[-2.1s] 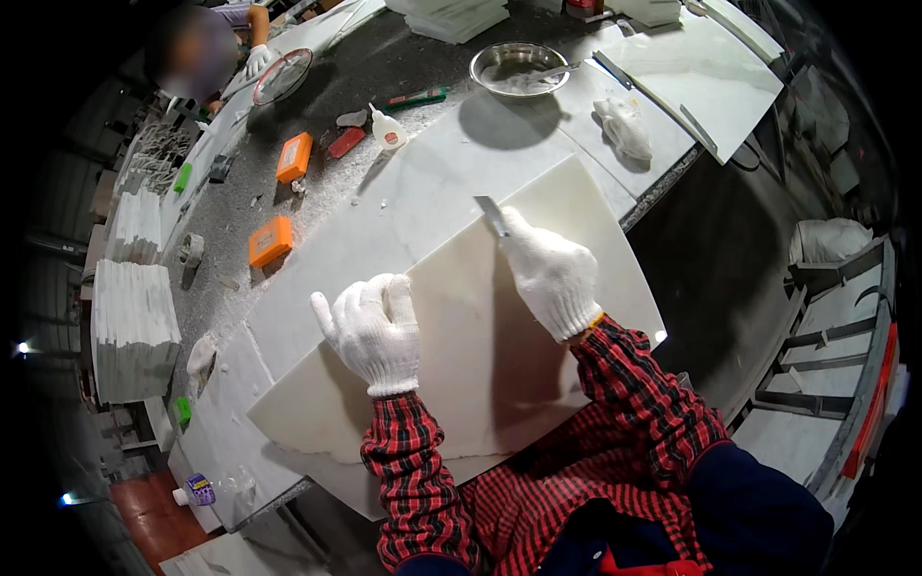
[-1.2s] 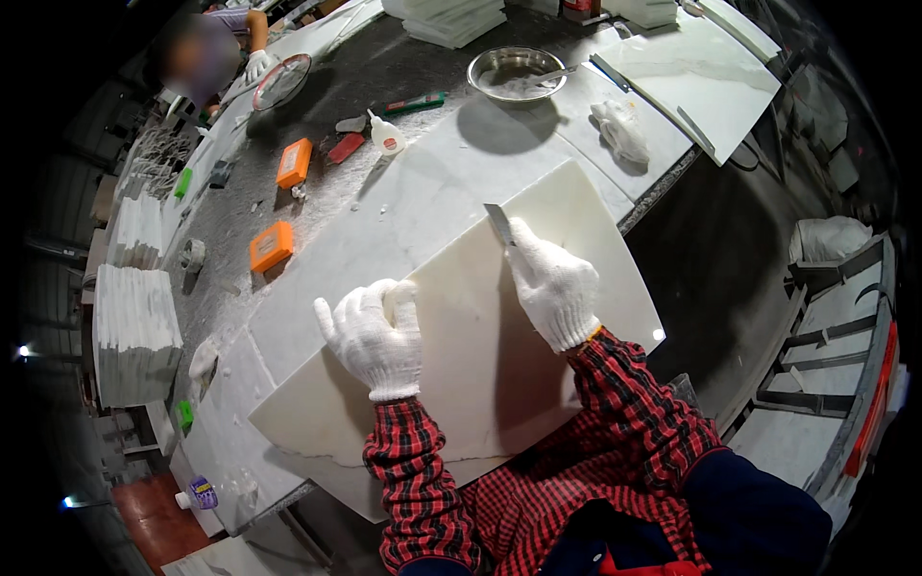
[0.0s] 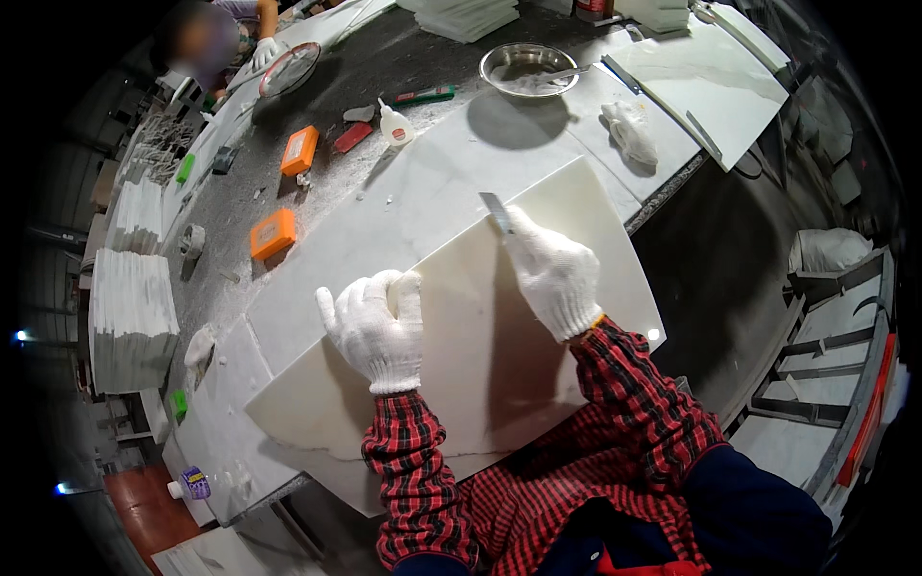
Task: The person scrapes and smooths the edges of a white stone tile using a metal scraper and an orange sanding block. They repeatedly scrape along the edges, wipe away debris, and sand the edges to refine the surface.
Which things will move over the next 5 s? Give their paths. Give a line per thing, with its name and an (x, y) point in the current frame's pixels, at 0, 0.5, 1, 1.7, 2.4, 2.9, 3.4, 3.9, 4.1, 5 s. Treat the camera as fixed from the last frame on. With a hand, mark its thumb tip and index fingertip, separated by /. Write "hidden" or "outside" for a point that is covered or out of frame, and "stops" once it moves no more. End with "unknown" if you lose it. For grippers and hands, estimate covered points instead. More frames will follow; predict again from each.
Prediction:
large white stone tile: (461, 337) (463, 334) (464, 333) (464, 332) (462, 331) (458, 335) (459, 333) (447, 333) (446, 333) (435, 336)
flat metal scraper blade: (498, 215) (519, 245) (506, 230) (510, 226) (495, 214) (530, 175) (524, 197) (508, 207) (501, 210) (510, 196)
right hand: (509, 238)/(500, 200) (534, 272)/(535, 234) (518, 260)/(517, 222) (527, 254)/(525, 219) (517, 236)/(504, 201) (550, 196)/(539, 182) (536, 191)/(533, 199) (523, 164)/(528, 204) (517, 210)/(512, 216) (516, 189)/(524, 202)

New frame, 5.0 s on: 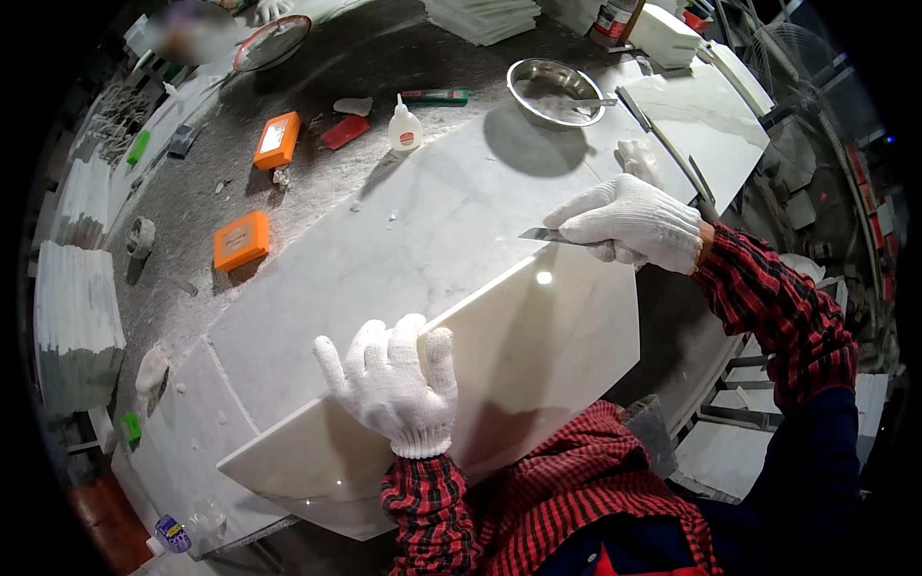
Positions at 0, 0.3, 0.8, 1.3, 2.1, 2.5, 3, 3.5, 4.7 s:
large white stone tile: (461, 382) (466, 383) (459, 398) (466, 392) (470, 389) (467, 391) (464, 395) (476, 387) (410, 423)
flat metal scraper blade: (546, 235) (552, 233) (459, 285) (510, 242) (535, 241) (548, 232) (507, 236) hidden hidden
left hand: (440, 326)/(415, 323) (436, 324)/(413, 322) (433, 331)/(411, 314) (419, 319)/(401, 306) (417, 321)/(404, 310) (416, 320)/(404, 308) (425, 323)/(407, 309) (415, 317)/(406, 318) (425, 321)/(413, 321)
right hand: (559, 231)/(554, 242) (574, 232)/(561, 234) (491, 309)/(467, 272) (532, 291)/(517, 231) (544, 243)/(547, 246) (557, 229)/(551, 233) (530, 248)/(507, 235) (572, 180)/(550, 151) (273, 243)/(248, 211)

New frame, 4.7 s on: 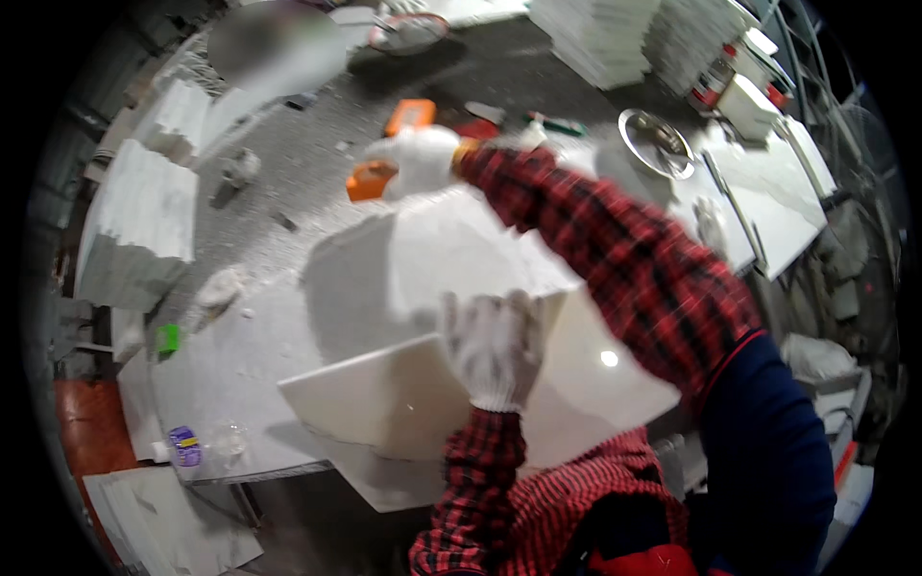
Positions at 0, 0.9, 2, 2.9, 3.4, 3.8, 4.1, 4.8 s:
large white stone tile: (483, 392) (534, 376) (540, 384) (541, 387) (540, 378) (540, 379) (542, 380) (555, 366)
orange sanding block: (372, 180) (613, 258) (606, 268) (538, 198) (494, 231) stops
left hand: (522, 305)/(511, 303) (527, 298)/(518, 303) (519, 296)/(512, 301) (507, 294)/(498, 299) (500, 296)/(487, 294) (503, 293)/(496, 296) (508, 294)/(502, 298) (524, 300)/(516, 307)
right hand: (392, 204)/(371, 171) (638, 278)/(597, 246) (631, 287)/(597, 252) (555, 219)/(535, 193) (530, 347)/(537, 279) (658, 271)/(667, 247) (618, 287)/(606, 266) (653, 230)/(644, 218)

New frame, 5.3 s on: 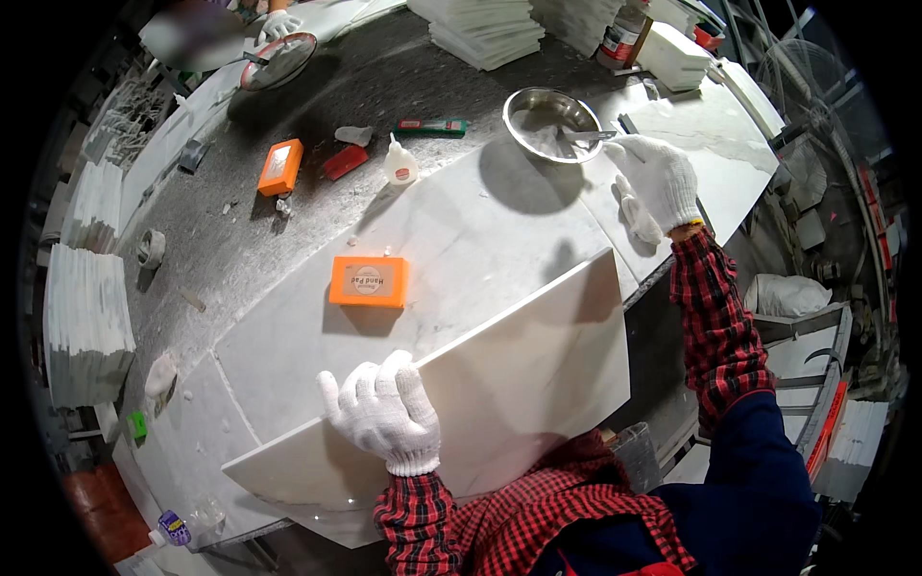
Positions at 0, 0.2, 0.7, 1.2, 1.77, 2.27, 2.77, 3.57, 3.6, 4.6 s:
large white stone tile: (458, 412) (461, 413) (461, 427) (461, 419) (450, 425) (478, 450) (484, 455) (438, 416) (438, 416) (465, 407)
orange sanding block: (367, 282) (367, 282) (356, 284) (496, 292) (516, 250) (407, 250) stops
left hand: (404, 363)/(401, 364) (402, 361)/(402, 368) (402, 353)/(400, 359) (402, 349)/(398, 357) (402, 351)/(396, 358) (375, 352)/(340, 328) (368, 349)/(343, 321) (299, 524)/(291, 511) (302, 526)/(294, 512) (315, 347)/(302, 335)
right hand: (610, 154)/(613, 147) (595, 159)/(597, 152) (387, 296)/(341, 263) (535, 302)/(485, 274) (542, 265)/(495, 240) (413, 408)/(389, 348) (612, 276)/(639, 237) (622, 330)/(612, 336) (623, 328)/(613, 334) (624, 309)/(620, 333)

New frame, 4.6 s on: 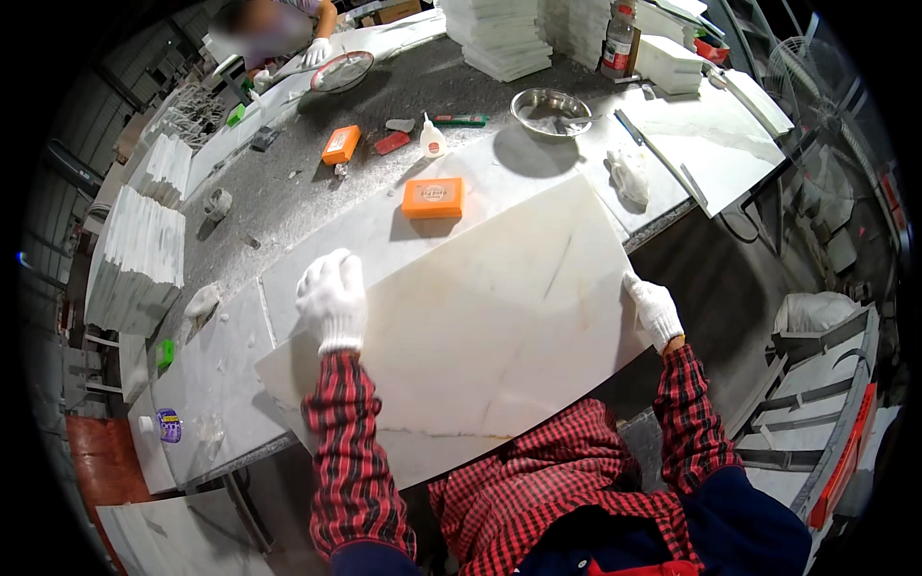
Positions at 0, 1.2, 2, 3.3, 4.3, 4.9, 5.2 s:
flat metal scraper blade: (571, 121) (571, 121) hidden (477, 183) (412, 264) (527, 222) (518, 218)
left hand: (349, 264)/(340, 260) (368, 248)/(365, 276) (366, 252)/(364, 275) (404, 257)/(394, 244) (345, 245)/(354, 256) (386, 251)/(378, 276) (389, 252)/(380, 276)
right hand: (626, 274)/(626, 302) (573, 184)/(594, 156) (570, 145)/(587, 123) (504, 192)/(503, 207) (431, 286)/(429, 289) (538, 246)/(542, 219) (530, 243)/(530, 220)

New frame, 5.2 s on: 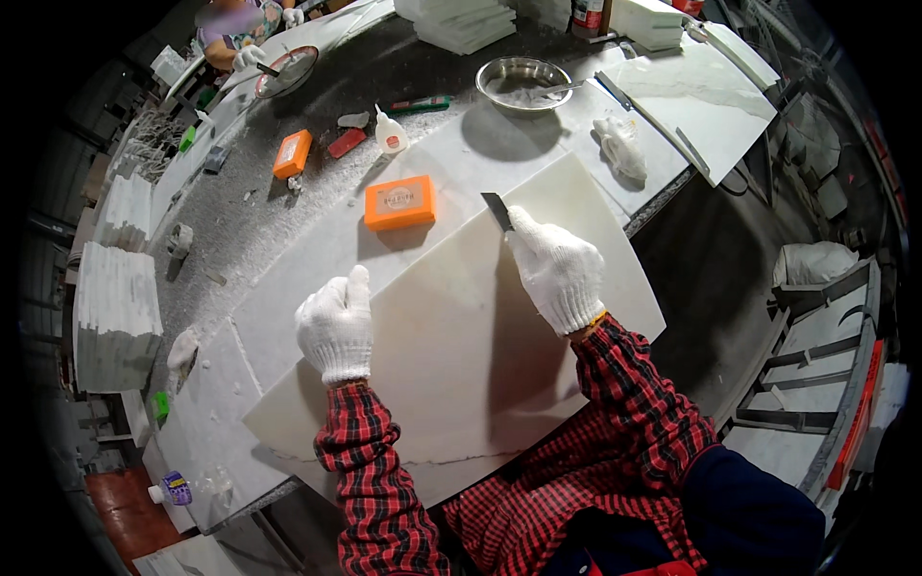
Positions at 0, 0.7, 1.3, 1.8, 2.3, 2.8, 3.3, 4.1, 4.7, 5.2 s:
large white stone tile: (460, 330) (456, 332) (464, 334) (438, 357) stops
flat metal scraper blade: (498, 213) (528, 201) (570, 144) (554, 101) (541, 103) (546, 101) (497, 203) (454, 250) (475, 253) (452, 255)
right hand: (516, 239)/(512, 213) (538, 221)/(539, 199) (584, 169)/(577, 146) (568, 105)/(559, 98) (556, 97)/(544, 97) (562, 105)/(552, 101) (532, 200)/(518, 196) (499, 249)/(479, 238) (511, 267)/(490, 245) (500, 246)/(481, 240)

